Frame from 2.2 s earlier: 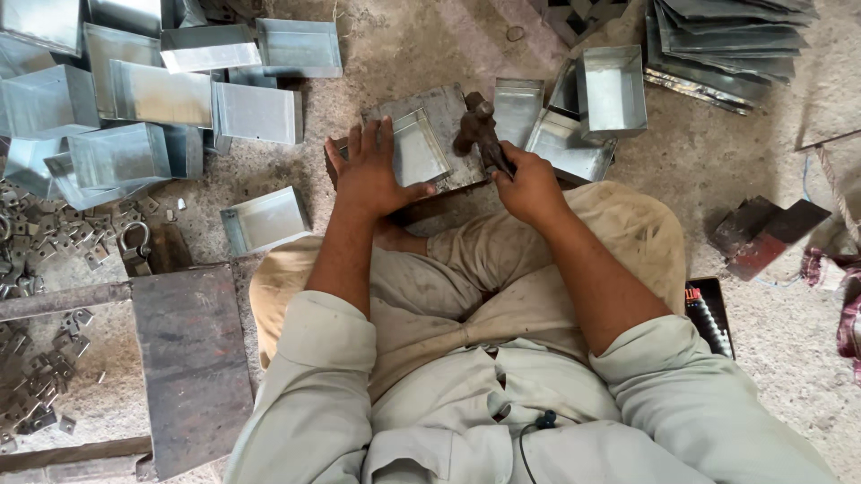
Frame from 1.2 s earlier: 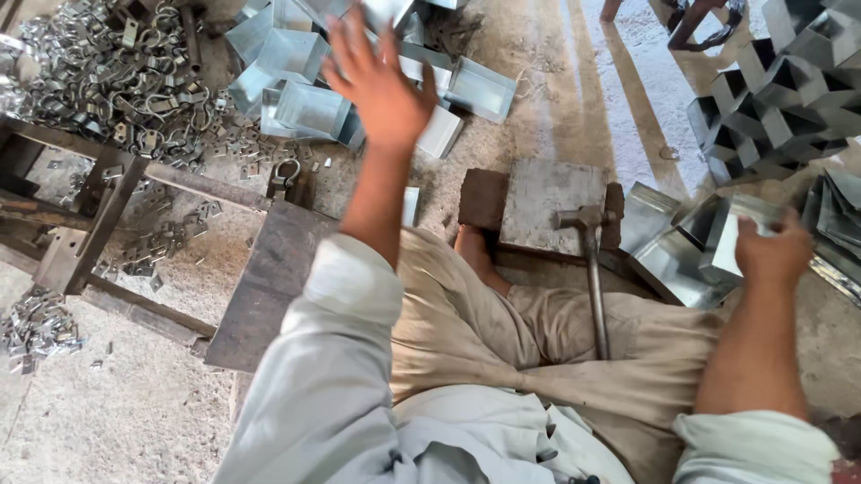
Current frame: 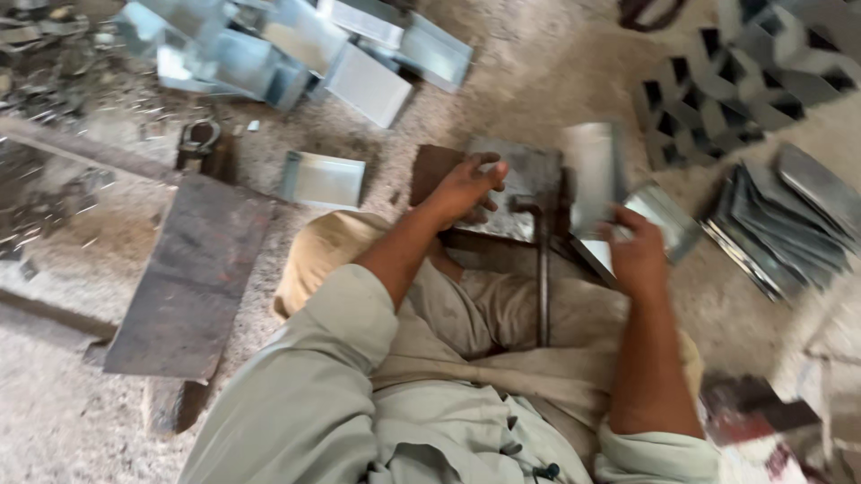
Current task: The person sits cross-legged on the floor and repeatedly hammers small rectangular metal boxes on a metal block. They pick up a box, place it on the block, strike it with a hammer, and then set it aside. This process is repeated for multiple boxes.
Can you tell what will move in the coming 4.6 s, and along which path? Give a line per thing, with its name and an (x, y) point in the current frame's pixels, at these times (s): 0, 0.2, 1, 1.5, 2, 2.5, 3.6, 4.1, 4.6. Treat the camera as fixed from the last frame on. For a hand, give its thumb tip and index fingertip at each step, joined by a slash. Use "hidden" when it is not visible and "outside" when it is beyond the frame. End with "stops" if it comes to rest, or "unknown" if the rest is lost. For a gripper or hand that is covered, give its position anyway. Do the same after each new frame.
ball-peen hammer: (542, 249) (542, 249) (744, 228) (608, 207) (608, 207) (579, 226) (579, 221) (598, 249) (610, 237)
rectangular sheet-metal box: (595, 179) (505, 163) (523, 191) (517, 186) (515, 188) (519, 195) (527, 188) (516, 219) (517, 193)
left hand: (502, 169)/(493, 162) (488, 167)/(477, 157) (513, 203)/(526, 177) (508, 185)/(514, 181) (508, 186)/(514, 179) (507, 179)/(506, 154) (518, 218)/(498, 147) (482, 217)/(510, 164) (496, 187)/(512, 176)
right hand: (605, 229)/(615, 211) (536, 237)/(562, 206) (696, 244)/(735, 228) (598, 231)/(619, 203) (592, 233)/(614, 202) (573, 248)/(589, 220) (570, 245)/(581, 225) (589, 244)/(592, 237) (603, 240)/(609, 228)

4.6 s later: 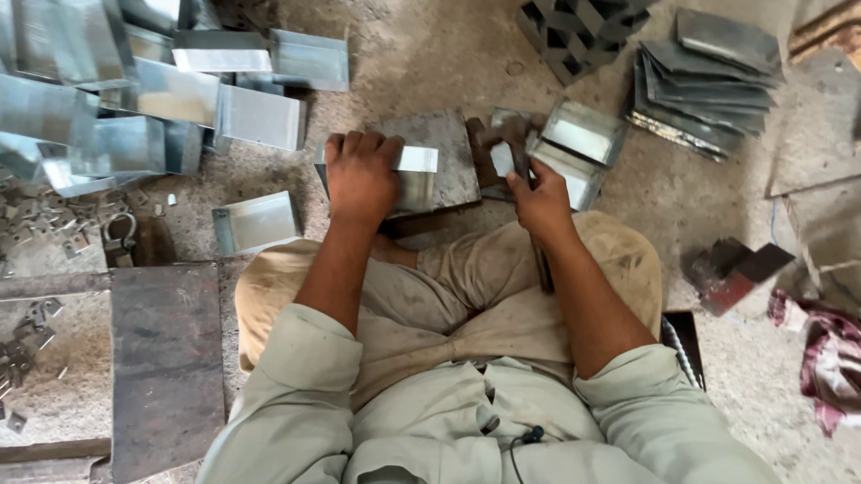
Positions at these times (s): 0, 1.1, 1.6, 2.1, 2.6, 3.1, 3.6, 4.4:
ball-peen hammer: (519, 164) (479, 157) (494, 169) (524, 150) (467, 172) (489, 199) (477, 202) (477, 202)
rectangular sheet-metal box: (385, 172) (373, 168) (402, 162) (390, 201) (378, 195) (358, 156) hidden hidden
rectangular sheet-metal box: (568, 176) (568, 176) (568, 176) (568, 176) (568, 176) (568, 176) (568, 176) (556, 162)
left hand: (387, 164)/(397, 147) (384, 173)/(394, 146) (418, 183)/(380, 128) (401, 201)/(362, 146) (388, 184)/(374, 184) (343, 201)/(318, 111) (326, 118)/(261, 82) (383, 149)/(364, 125)
right hand: (511, 171)/(514, 157) (475, 184)/(484, 161) (493, 181)/(490, 189) (522, 178)/(538, 155) (473, 195)/(478, 160) (480, 201)/(494, 175) (565, 132)/(584, 104) (530, 190)/(550, 192)

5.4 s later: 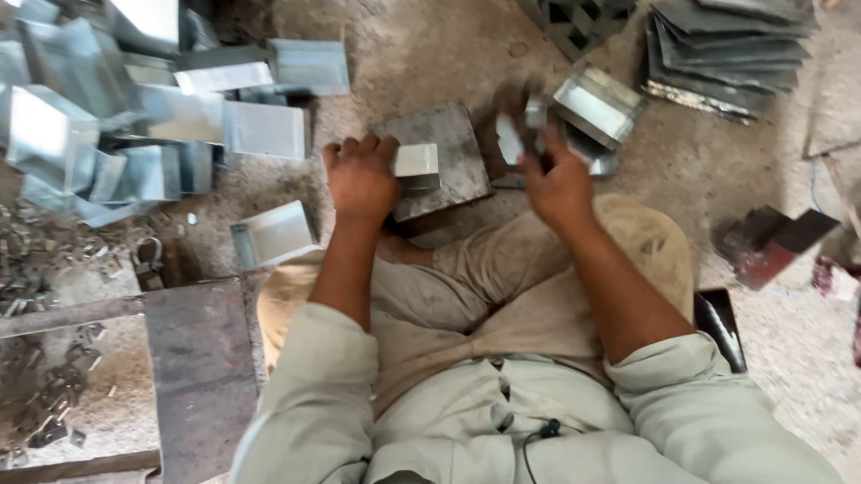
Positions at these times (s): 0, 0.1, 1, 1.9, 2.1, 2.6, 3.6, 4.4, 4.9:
ball-peen hammer: (530, 134) (579, 80) (494, 133) (696, 107) (400, 111) (413, 107) (493, 164) (510, 171) (546, 112)
rectangular sheet-metal box: (387, 167) (388, 162) (392, 162) (434, 140) (430, 137) (422, 141) (410, 165) (411, 181) (394, 169)
left hand: (384, 160)/(391, 143) (385, 160)/(393, 147) (388, 160)/(397, 146) (410, 148)/(401, 138) (411, 146)/(402, 138) (400, 145)/(396, 130) (422, 175)/(391, 133) (388, 197)/(378, 129) (390, 170)/(398, 146)
right hand: (523, 161)/(535, 135) (561, 133)/(579, 100) (501, 161)/(509, 125) (609, 92)/(609, 106) (433, 140)/(421, 98) (436, 141)/(439, 95) (496, 186)/(497, 177) (498, 180)/(501, 182) (541, 146)/(559, 111)

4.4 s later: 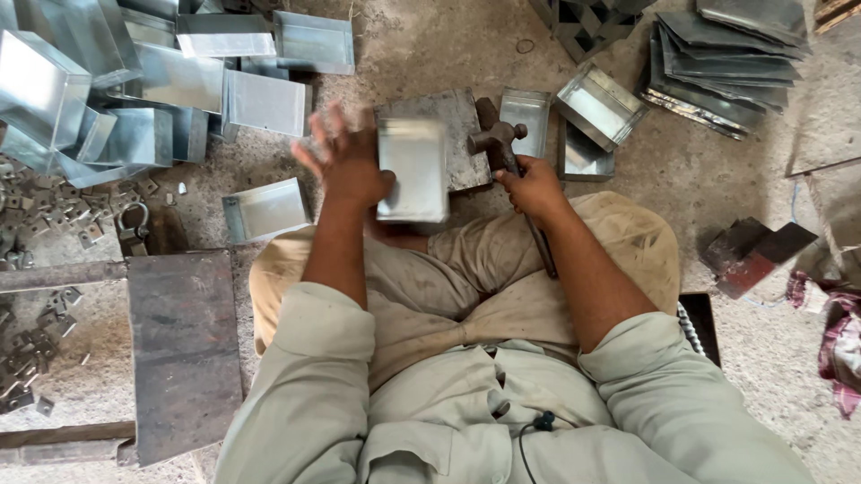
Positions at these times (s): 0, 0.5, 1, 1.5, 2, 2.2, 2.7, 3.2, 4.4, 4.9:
ball-peen hammer: (509, 164) (556, 103) (503, 135) (495, 156) (507, 147) (617, 112) (512, 162) (505, 171) (488, 198) (488, 198)
rectangular sheet-metal box: (412, 169) (395, 155) (408, 153) (417, 153) (425, 165) (391, 185) (389, 189) hidden hidden hidden
rectangular sheet-metal box: (600, 106) (600, 106) (600, 106) (600, 106) (600, 106) (600, 106) (600, 106) (600, 106) (597, 119) (417, 125)
left hand: (386, 185)/(378, 115) (391, 157)/(400, 133) (405, 156)/(414, 132) (413, 140)/(398, 112) (422, 208)/(395, 111) (405, 182)/(371, 134) (398, 195)/(366, 132) (104, 17)/outside (381, 136)/(368, 122) (312, 111)/(364, 114)
right hand: (496, 173)/(499, 175) (548, 137)/(567, 103) (507, 164)/(516, 123) (500, 184)/(502, 173) (510, 174)/(520, 146) (571, 149)/(580, 153) (501, 174)/(499, 156) (496, 183)/(503, 157) (586, 137)/(599, 134) (522, 137)/(532, 127)

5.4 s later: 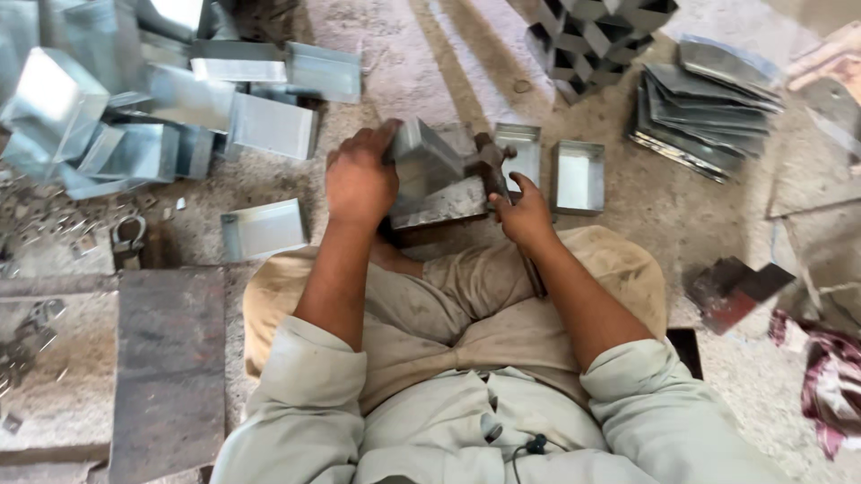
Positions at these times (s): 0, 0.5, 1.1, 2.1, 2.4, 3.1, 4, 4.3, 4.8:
ball-peen hammer: (499, 188) (649, 121) (487, 153) (426, 110) (417, 129) (495, 139) (648, 99) (505, 139) (552, 139)
rectangular sheet-metal box: (420, 164) (411, 171) (415, 168) (423, 158) (421, 154) (418, 164) (420, 168) (414, 164) (410, 213)
left hand: (386, 164)/(395, 136) (411, 166)/(416, 161) (410, 171)/(415, 159) (415, 166)/(405, 146) (414, 167)/(402, 142) (405, 158)/(396, 146) (387, 163)/(380, 145) (386, 160)/(375, 147) (389, 193)/(373, 180)
right hand: (491, 197)/(507, 175) (581, 154)/(603, 131) (495, 180)/(501, 146) (442, 144)/(446, 97) (442, 152)/(441, 116) (496, 172)/(511, 130) (597, 134)/(641, 84) (512, 178)/(520, 137) (538, 170)/(556, 140)

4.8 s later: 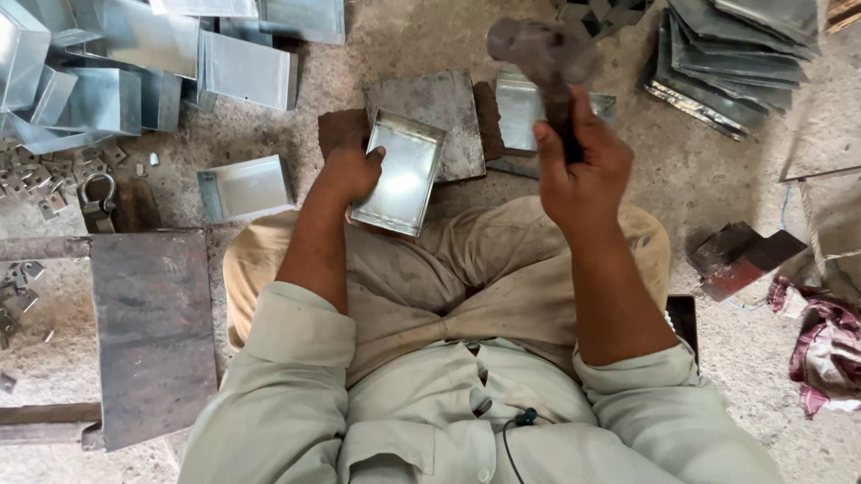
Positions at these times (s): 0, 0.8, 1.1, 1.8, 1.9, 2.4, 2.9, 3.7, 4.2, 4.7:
ball-peen hammer: (554, 91) (497, 134) (498, 133) (501, 131) (502, 131) (510, 130) (532, 119) (535, 105) (536, 98) (391, 89)
rectangular sheet-metal box: (398, 173) (408, 143) (412, 144) (427, 170) (426, 171) (416, 157) (408, 142) (393, 136) (428, 128) (431, 117)
left hand: (380, 149)/(363, 134) (387, 119)/(385, 116) (393, 119)/(390, 123) (416, 140)/(411, 105) (405, 146)/(405, 107) (396, 179)/(378, 103) (400, 135)/(414, 115) (396, 134)/(407, 118) (391, 137)/(384, 110) (402, 120)/(392, 106)
right hand: (536, 128)/(559, 93) (506, 166)/(511, 147) (504, 165)/(510, 147) (503, 161)/(511, 153) (504, 160)/(512, 151) (512, 158)/(518, 147) (538, 147)/(554, 113) (526, 147)/(551, 103) (539, 135)/(555, 102) (425, 106)/(424, 74)

